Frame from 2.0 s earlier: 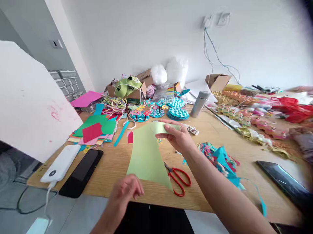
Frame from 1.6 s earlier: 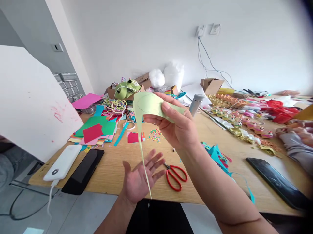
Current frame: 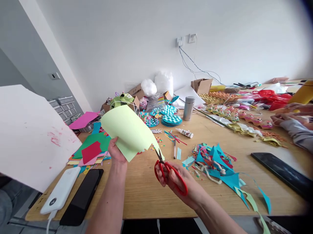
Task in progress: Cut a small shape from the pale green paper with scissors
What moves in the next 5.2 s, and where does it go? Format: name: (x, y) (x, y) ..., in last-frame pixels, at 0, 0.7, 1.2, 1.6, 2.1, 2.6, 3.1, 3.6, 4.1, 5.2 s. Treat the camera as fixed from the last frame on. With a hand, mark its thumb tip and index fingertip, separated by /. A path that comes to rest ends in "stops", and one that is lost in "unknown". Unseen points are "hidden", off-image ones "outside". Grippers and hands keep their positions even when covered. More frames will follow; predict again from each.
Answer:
large pale green paper sheet: (128, 130) (136, 137) (145, 149) (143, 152) (144, 154) (143, 154) (144, 158) stops
red-handled scissors: (167, 172) (163, 140) (170, 137) (179, 141) (177, 148) (175, 150) (176, 149) (175, 149) (174, 149) (172, 148)
left hand: (118, 137)/(120, 130) (128, 144)/(127, 135) (122, 143)/(128, 138) (129, 145)/(126, 135) (130, 146)/(128, 137) (130, 145)/(128, 138) (132, 146)/(130, 139) (132, 146)/(131, 139) (132, 147)/(131, 140) (135, 146)/(134, 141)
right hand: (168, 170)/(160, 171) (156, 135)/(161, 137) (161, 135)/(169, 132) (175, 139)/(175, 141) (172, 145)/(177, 155) (170, 149)/(173, 156) (170, 149)/(173, 153) (169, 149)/(175, 152) (168, 152)/(174, 152) (165, 149)/(170, 150)

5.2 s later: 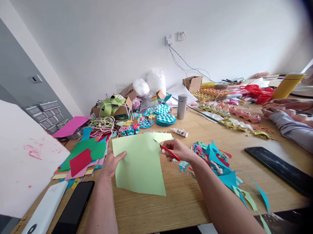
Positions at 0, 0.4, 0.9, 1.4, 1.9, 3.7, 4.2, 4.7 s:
large pale green paper sheet: (139, 163) (139, 161) (139, 162) (140, 158) (139, 160) (135, 153) (143, 157) (150, 196)
red-handled scissors: (168, 151) (166, 151) (166, 151) (164, 149) (164, 150) (161, 148) (166, 144) (160, 157)
left hand: (128, 152)/(127, 146) (127, 152)/(128, 148) (127, 151)/(127, 147) (129, 151)/(128, 146) (130, 151)/(129, 145) (123, 147)/(120, 143) (125, 148)/(126, 144) (132, 160)/(137, 155)
right hand: (160, 154)/(166, 154) (158, 154)/(164, 153) (159, 155)/(165, 153) (155, 149)/(162, 151) (155, 148)/(160, 151) (157, 142)/(157, 153) (157, 146)/(161, 144) (153, 165)/(158, 162)

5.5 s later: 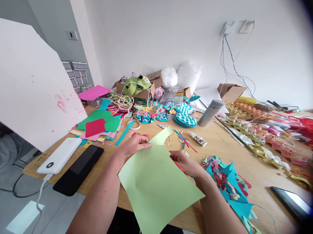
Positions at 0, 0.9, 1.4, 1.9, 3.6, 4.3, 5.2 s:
large pale green paper sheet: (156, 185) (158, 189) (158, 189) (157, 192) (102, 125) stops
red-handled scissors: (177, 164) hidden hidden (172, 162) (178, 147) (176, 147) (172, 147)
small pale green paper strip: hidden hidden hidden hidden (156, 156) (158, 156) (161, 143)
left hand: (152, 147)/(146, 149) (154, 148)/(148, 151) (154, 148)/(147, 152) (155, 151)/(147, 155) (98, 109)/(96, 107) (151, 149)/(152, 147) (163, 146)/(161, 146)

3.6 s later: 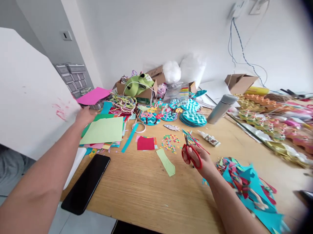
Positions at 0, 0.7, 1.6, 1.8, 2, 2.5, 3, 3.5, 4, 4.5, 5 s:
red-handled scissors: (190, 153) (189, 153) (184, 152) (181, 154) (180, 154) (178, 157) (178, 158) (172, 165) stops
small pale green paper strip: (166, 162) (169, 163) (172, 151) (170, 152) (168, 151) (164, 146) (162, 144) (158, 142) stops
left hand: (99, 113)/(96, 111) (159, 154)/(159, 151) (174, 153)/(170, 152) (172, 153)/(169, 152) (172, 155)/(170, 154) (171, 153)/(169, 153) (168, 150)/(167, 151) (165, 147)/(162, 145) stops
right hand: (186, 148)/(183, 153) (181, 150)/(184, 152) (175, 155)/(179, 151) (172, 156)/(178, 152) (171, 156)/(177, 153) (169, 157)/(175, 155) (171, 155)/(173, 157) (163, 161)/(167, 166) stops

